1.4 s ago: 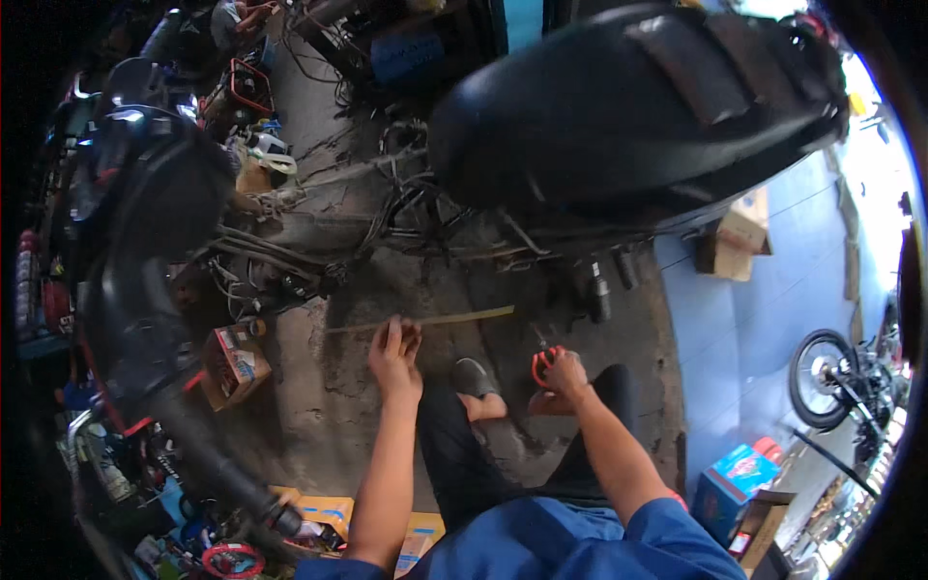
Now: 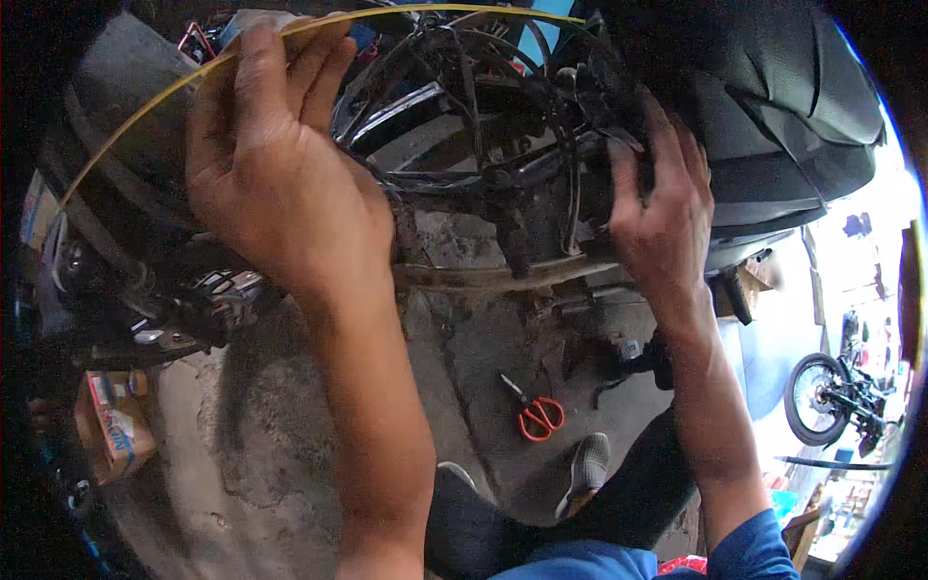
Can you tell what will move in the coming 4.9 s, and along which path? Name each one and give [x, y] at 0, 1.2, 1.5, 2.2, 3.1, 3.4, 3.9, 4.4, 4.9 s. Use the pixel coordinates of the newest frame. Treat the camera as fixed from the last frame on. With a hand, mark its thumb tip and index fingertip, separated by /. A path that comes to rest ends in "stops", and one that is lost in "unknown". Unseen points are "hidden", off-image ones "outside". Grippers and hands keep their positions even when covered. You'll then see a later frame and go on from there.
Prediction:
long thin yellow strip: [290, 29] outside outside outside outside outside outside outside outside
left hand: [254, 38]/[259, 28] outside outside outside [459, 11]/outside [453, 15]/outside [447, 40]/[435, 18] outside unknown
right hand: [622, 146]/[647, 92] outside outside outside outside outside outside outside outside

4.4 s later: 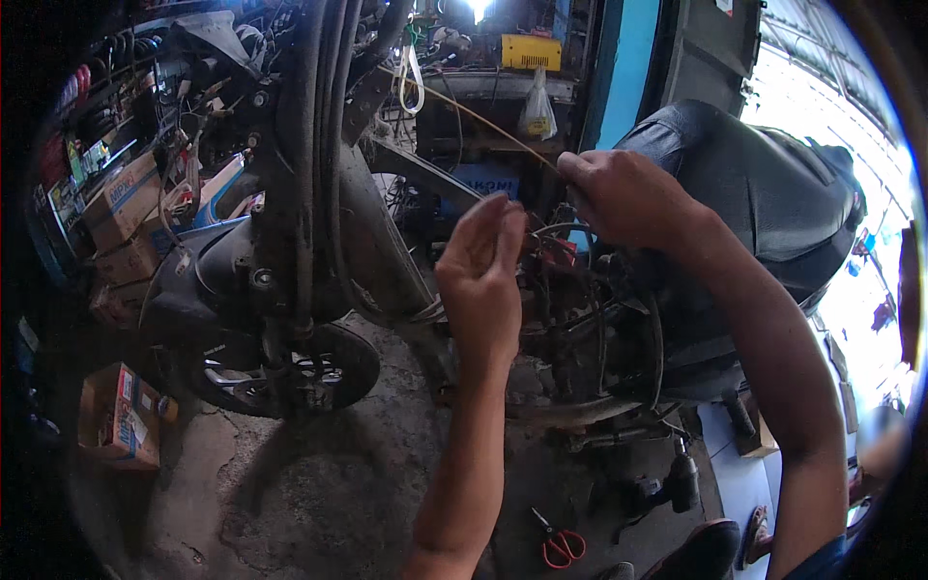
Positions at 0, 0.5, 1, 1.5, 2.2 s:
left hand: [517, 213]/[506, 196] [478, 105]/[476, 97] [483, 108]/[488, 104] [485, 111]/[488, 110] [473, 110]/[477, 108]
right hand: [586, 194]/[574, 167] [594, 209]/[584, 184] [603, 205]/[585, 185] [602, 204]/[584, 190] [588, 192]/[574, 173]

